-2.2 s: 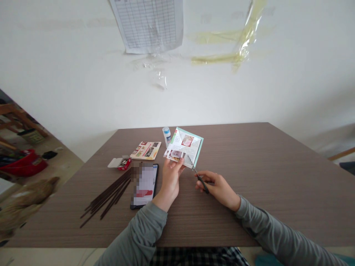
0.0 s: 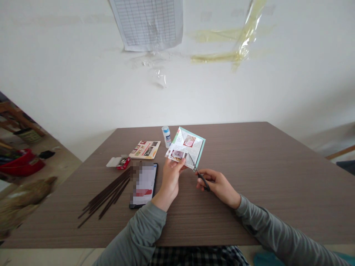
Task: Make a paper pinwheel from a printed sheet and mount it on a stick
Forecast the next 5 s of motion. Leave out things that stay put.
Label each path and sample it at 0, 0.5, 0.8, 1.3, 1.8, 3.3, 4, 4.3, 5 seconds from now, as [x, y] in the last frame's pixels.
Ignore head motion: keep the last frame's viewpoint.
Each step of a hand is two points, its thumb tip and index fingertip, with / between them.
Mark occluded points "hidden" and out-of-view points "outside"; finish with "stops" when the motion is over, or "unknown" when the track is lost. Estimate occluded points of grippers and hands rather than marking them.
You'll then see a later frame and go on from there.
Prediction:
green-bordered printed paper square: [186, 147] [187, 147] [187, 147] [187, 148] [180, 146] [196, 159] [197, 157] [196, 158] [198, 154]
black-handled scissors: [199, 174] [199, 174] [199, 174] [199, 175] [199, 177] [213, 164] [211, 164] [209, 164] [214, 161]
left hand: [189, 158]/[181, 154] [190, 158]/[182, 155] [190, 158]/[183, 153] [190, 158]/[181, 154] [184, 155]/[175, 149] [192, 160]/[186, 158] [202, 167]/[193, 162] [198, 162]/[192, 162] [202, 167]/[195, 165]
right hand: [193, 180]/[193, 177] [192, 180]/[194, 178] [192, 181]/[194, 177] [192, 181]/[194, 179] [193, 185]/[194, 181] [206, 167]/[210, 160] [203, 167]/[210, 160] [199, 169]/[207, 162] [202, 165]/[211, 160]

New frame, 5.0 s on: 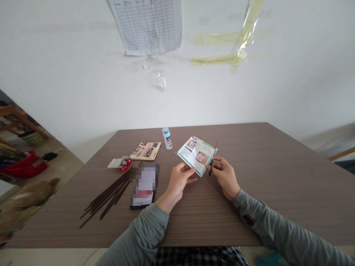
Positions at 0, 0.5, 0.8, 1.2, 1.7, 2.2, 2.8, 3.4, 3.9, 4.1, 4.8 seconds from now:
green-bordered printed paper square: [197, 154] [196, 152] [186, 149] [181, 144] [176, 143] [178, 144] stops
black-handled scissors: [212, 161] [212, 161] [210, 162] [203, 171] [198, 178] stops
left hand: [201, 167]/[194, 165] [198, 166]/[192, 168] [194, 161]/[186, 162] [188, 157]/[180, 159] [186, 156]/[178, 159] [188, 157]/[179, 157] stops
right hand: [201, 165]/[210, 160] [201, 165]/[209, 160] [202, 165]/[207, 161] [196, 174]/[196, 170] [192, 183]/[194, 182] stops

